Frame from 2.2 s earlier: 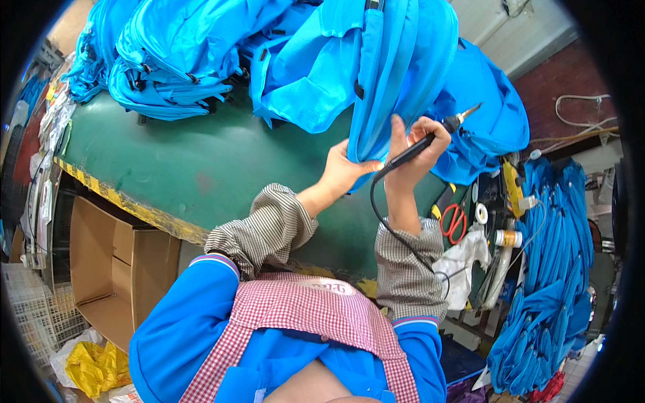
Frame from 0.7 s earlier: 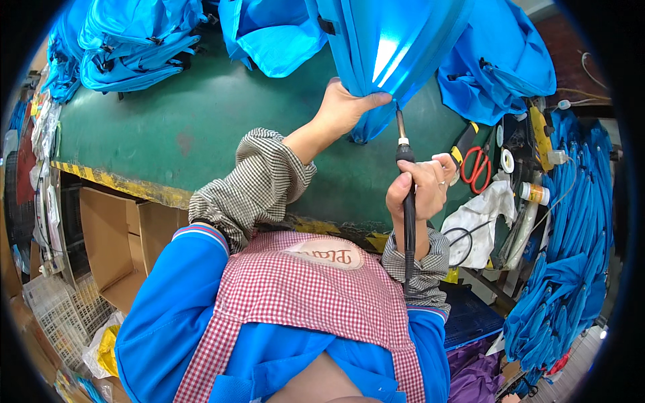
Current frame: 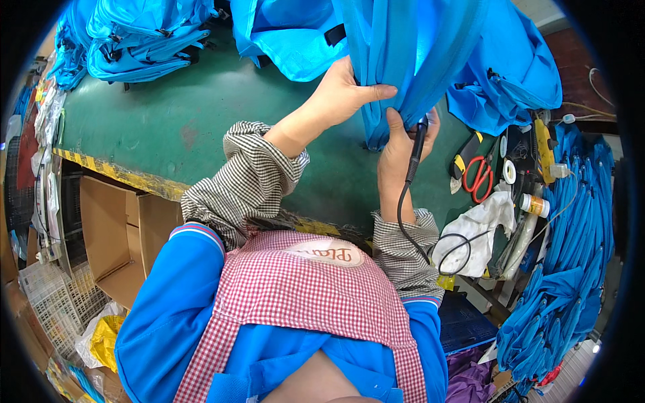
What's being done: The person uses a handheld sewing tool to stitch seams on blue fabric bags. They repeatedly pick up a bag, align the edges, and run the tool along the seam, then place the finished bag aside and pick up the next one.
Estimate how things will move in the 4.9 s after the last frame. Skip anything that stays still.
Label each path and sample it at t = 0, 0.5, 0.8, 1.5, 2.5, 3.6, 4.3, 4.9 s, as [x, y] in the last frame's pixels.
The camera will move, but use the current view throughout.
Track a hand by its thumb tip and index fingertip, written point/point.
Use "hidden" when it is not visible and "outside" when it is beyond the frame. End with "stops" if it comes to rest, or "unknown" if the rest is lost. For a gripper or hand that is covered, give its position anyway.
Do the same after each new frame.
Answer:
black corded soldering iron: [419, 139] [425, 140] [429, 140] [405, 167] [579, 202] [454, 43] [411, 172] [474, 137]
blue fabric bag: [393, 50] [407, 58] [410, 61] [417, 57] [453, 60] [438, 48] [435, 68] [430, 59]
left hand: [398, 94]/[391, 60] [404, 100]/[395, 72] [407, 100]/[400, 75] [405, 103]/[401, 81] unknown
right hand: [390, 108]/[422, 99] [401, 108]/[434, 106] [406, 112]/[444, 112] [405, 166]/[399, 157] [563, 136]/[572, 144] [421, 23]/[444, 10] [404, 161]/[405, 153] [443, 116]/[469, 110]

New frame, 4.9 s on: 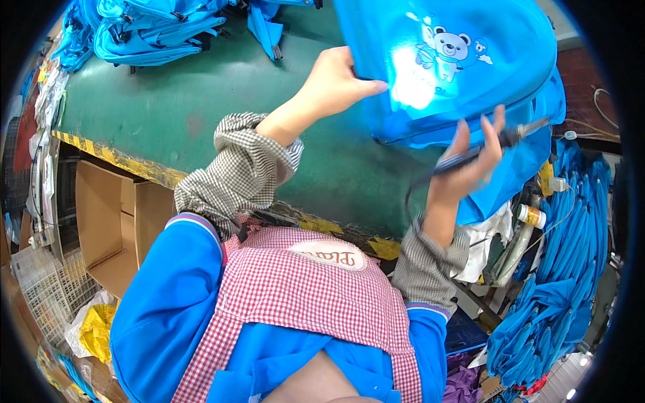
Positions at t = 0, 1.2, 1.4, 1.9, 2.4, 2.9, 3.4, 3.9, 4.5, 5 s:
black corded soldering iron: [486, 149] [512, 173] [523, 249] [494, 211] [478, 177] [488, 128] [480, 100] [474, 113] [414, 172] [416, 134]
blue fabric bag: [453, 71] [535, 91] [591, 117] [533, 93] stops
blue fabric bag: [156, 12] [156, 12] [156, 12] [156, 12] outside outside [394, 24] [395, 40] [391, 49] [396, 46]
left hand: [384, 88]/[382, 67] [433, 108]/[435, 91] [521, 80]/[516, 70] outside unknown
right hand: [458, 126]/[484, 123] [483, 155]/[515, 160] [521, 229]/[530, 231] [493, 189]/[497, 189] [467, 158]/[473, 157] [459, 92]/[483, 102] [448, 64]/[477, 79] [447, 87]/[476, 92] [412, 166]/[409, 162] [395, 105]/[430, 96]

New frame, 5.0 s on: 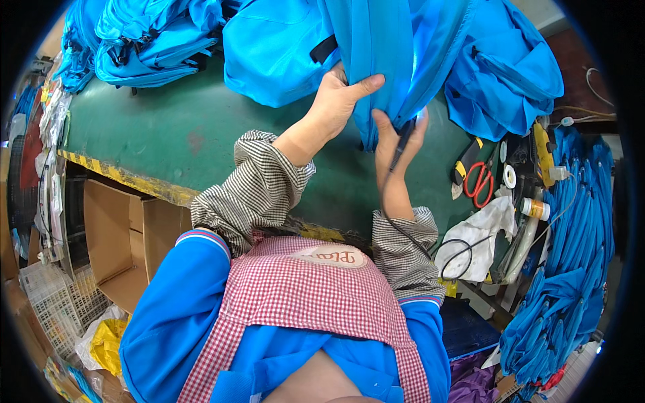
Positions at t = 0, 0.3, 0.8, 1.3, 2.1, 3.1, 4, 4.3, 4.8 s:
black corded soldering iron: [405, 135] [419, 144] [440, 182] [403, 170] [600, 214] [428, 32] [405, 172] [450, 175] [475, 143]
blue fabric bag: [373, 52] [385, 54] [404, 60] [406, 60] [412, 42] [413, 55] [437, 69] [436, 65] [438, 52]
left hand: [382, 78]/[373, 55] [395, 88]/[386, 60] [402, 106]/[400, 78] [401, 108]/[399, 82] unknown
right hand: [381, 110]/[415, 96] [395, 110]/[424, 108] [422, 192]/[433, 170] [399, 166]/[395, 162] [601, 153]/[607, 183] [400, 20]/[409, 3] [402, 167]/[400, 162] [423, 150]/[436, 140] [445, 124]/[466, 115]

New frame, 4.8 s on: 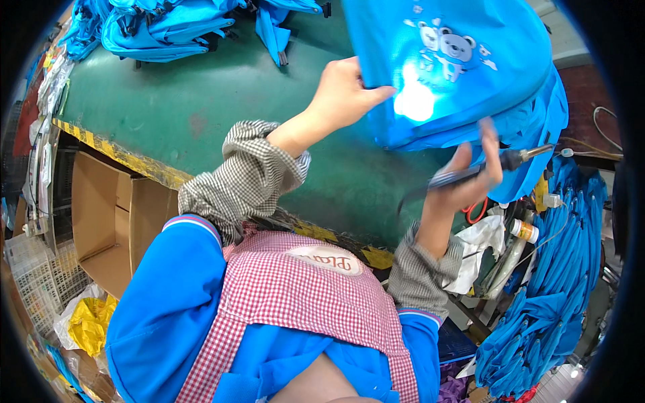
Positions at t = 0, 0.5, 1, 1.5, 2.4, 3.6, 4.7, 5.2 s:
black corded soldering iron: [486, 167] [406, 178] [472, 158] [510, 244] [470, 188] [480, 172] [478, 134] [478, 168]
blue fabric bag: [459, 71] [475, 97] [504, 94] [573, 66] [538, 120] stops
blue fabric bag: [161, 12] [161, 12] [161, 12] [161, 12] outside outside [396, 47] [398, 53]
left hand: [391, 91]/[388, 77] [420, 94]/[415, 83] [392, 97]/[393, 88] [547, 90]/[535, 77] outside [365, 53]/[344, 23] [409, 121]/[407, 108] [413, 122]/[408, 114]
right hand: [459, 144]/[481, 139] [401, 179]/[401, 168] [460, 137]/[476, 142] [509, 225]/[511, 228] [476, 161]/[479, 162] [471, 138]/[481, 142] [450, 104]/[475, 114] [461, 146]/[489, 140]

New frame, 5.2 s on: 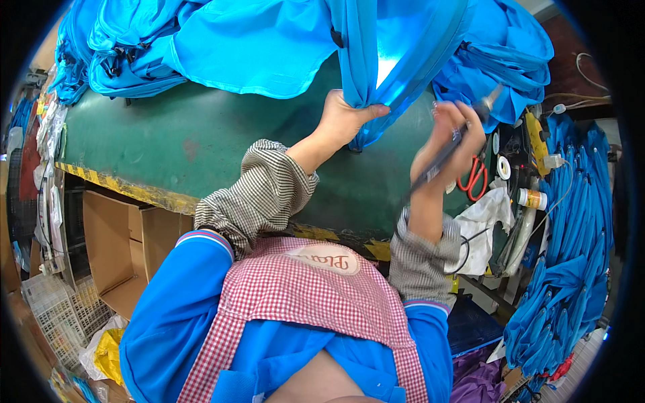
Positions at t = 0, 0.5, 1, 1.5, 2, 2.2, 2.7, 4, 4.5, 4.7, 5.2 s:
black corded soldering iron: [458, 138] [400, 175] [399, 137] [418, 144] [422, 140] [458, 179] [404, 172] [445, 48] [409, 29] [415, 39] [394, 197]
blue fabric bag: [358, 45] [365, 57] [378, 56] [390, 63] [397, 64] [404, 65] [407, 67] [398, 34] [390, 53] [380, 60] [397, 74]
left hand: [388, 108]/[383, 103] [391, 107]/[385, 103] [389, 91]/[385, 69] [368, 83]/[374, 74] [401, 109]/[396, 83] [408, 109]/[403, 88] [405, 109]/[404, 89] outside [369, 111]/[364, 92] [369, 114]/[363, 94] [372, 116]/[366, 99]
right hand: [434, 120]/[463, 108] [396, 172]/[394, 166] [382, 115]/[417, 103] [395, 119]/[423, 116] [399, 117]/[428, 114] [427, 172]/[447, 153] [405, 171]/[399, 162] [414, 33]/[423, 22] [387, 17]/[388, 3] [381, 20]/[389, 10] [393, 195]/[391, 183]

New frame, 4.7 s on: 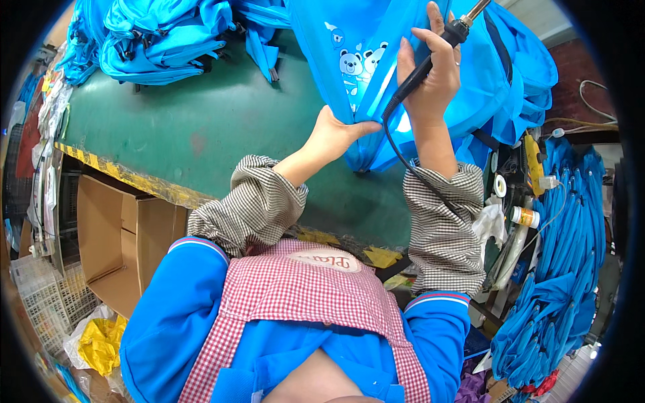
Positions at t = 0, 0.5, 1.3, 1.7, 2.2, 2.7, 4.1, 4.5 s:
black corded soldering iron: [431, 59] [401, 204] [451, 115] [476, 120] [400, 180] [470, 215] [471, 170] [473, 180]
blue fabric bag: [398, 76] [412, 86] [418, 73] [437, 74] [454, 86] [466, 94] [496, 57] [496, 57]
blue fabric bag: [161, 18] [161, 18] [161, 18] [161, 18] [161, 18] [161, 18] outside outside
left hand: [378, 125]/[373, 105] [381, 127]/[376, 110] [362, 106]/[354, 84] [372, 91]/[366, 77] [406, 84]/[394, 75] [425, 115]/[418, 93] outside/[140, 12] outside
right hand: [401, 38]/[411, 30] [400, 202]/[399, 191] [424, 96]/[442, 89] [460, 102]/[479, 95] [396, 176]/[394, 169] [475, 229]/[470, 205] [479, 175]/[474, 159] [476, 186]/[477, 167]

